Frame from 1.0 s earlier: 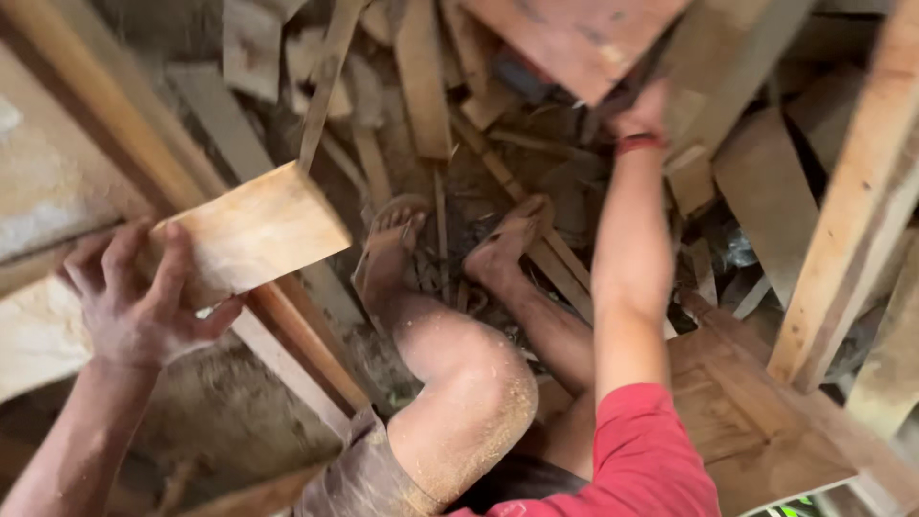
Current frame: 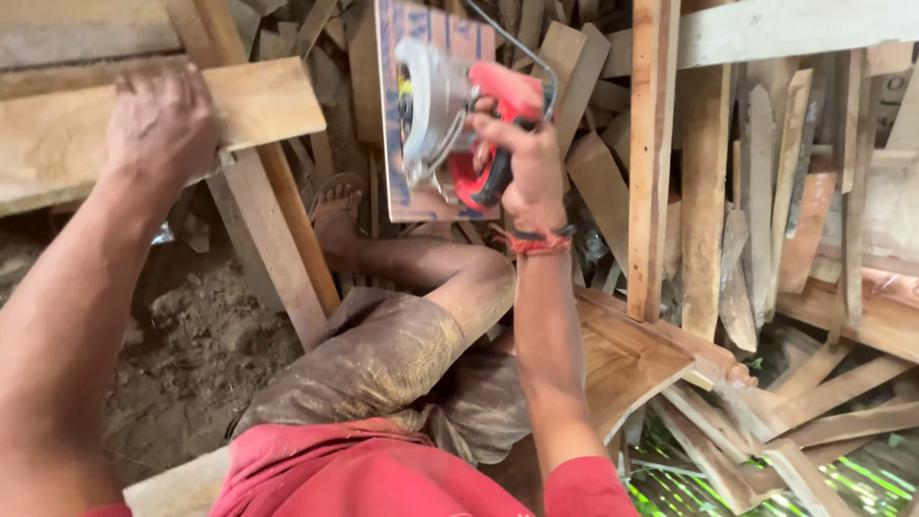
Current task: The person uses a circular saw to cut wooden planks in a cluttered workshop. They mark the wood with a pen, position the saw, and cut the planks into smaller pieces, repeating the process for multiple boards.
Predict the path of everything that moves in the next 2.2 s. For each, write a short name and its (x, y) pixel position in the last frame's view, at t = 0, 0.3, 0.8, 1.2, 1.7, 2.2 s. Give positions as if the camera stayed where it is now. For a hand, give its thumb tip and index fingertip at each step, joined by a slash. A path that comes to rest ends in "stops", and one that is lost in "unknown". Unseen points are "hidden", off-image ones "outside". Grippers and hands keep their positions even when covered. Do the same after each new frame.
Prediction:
red and silver circular saw with board base: (457, 115) (406, 160) (387, 157) (383, 152) (378, 150) (401, 141)
left hand: (199, 131)/(188, 56) (206, 100)/(193, 53) (213, 115)/(198, 53) (209, 121)/(195, 87) (199, 133)/(198, 93) (210, 142)/(196, 108)
right hand: (485, 114)/(488, 90) (446, 153)/(436, 153) (407, 143)/(409, 151) (410, 146)/(408, 148) (404, 140)/(404, 139) (436, 128)/(435, 125)

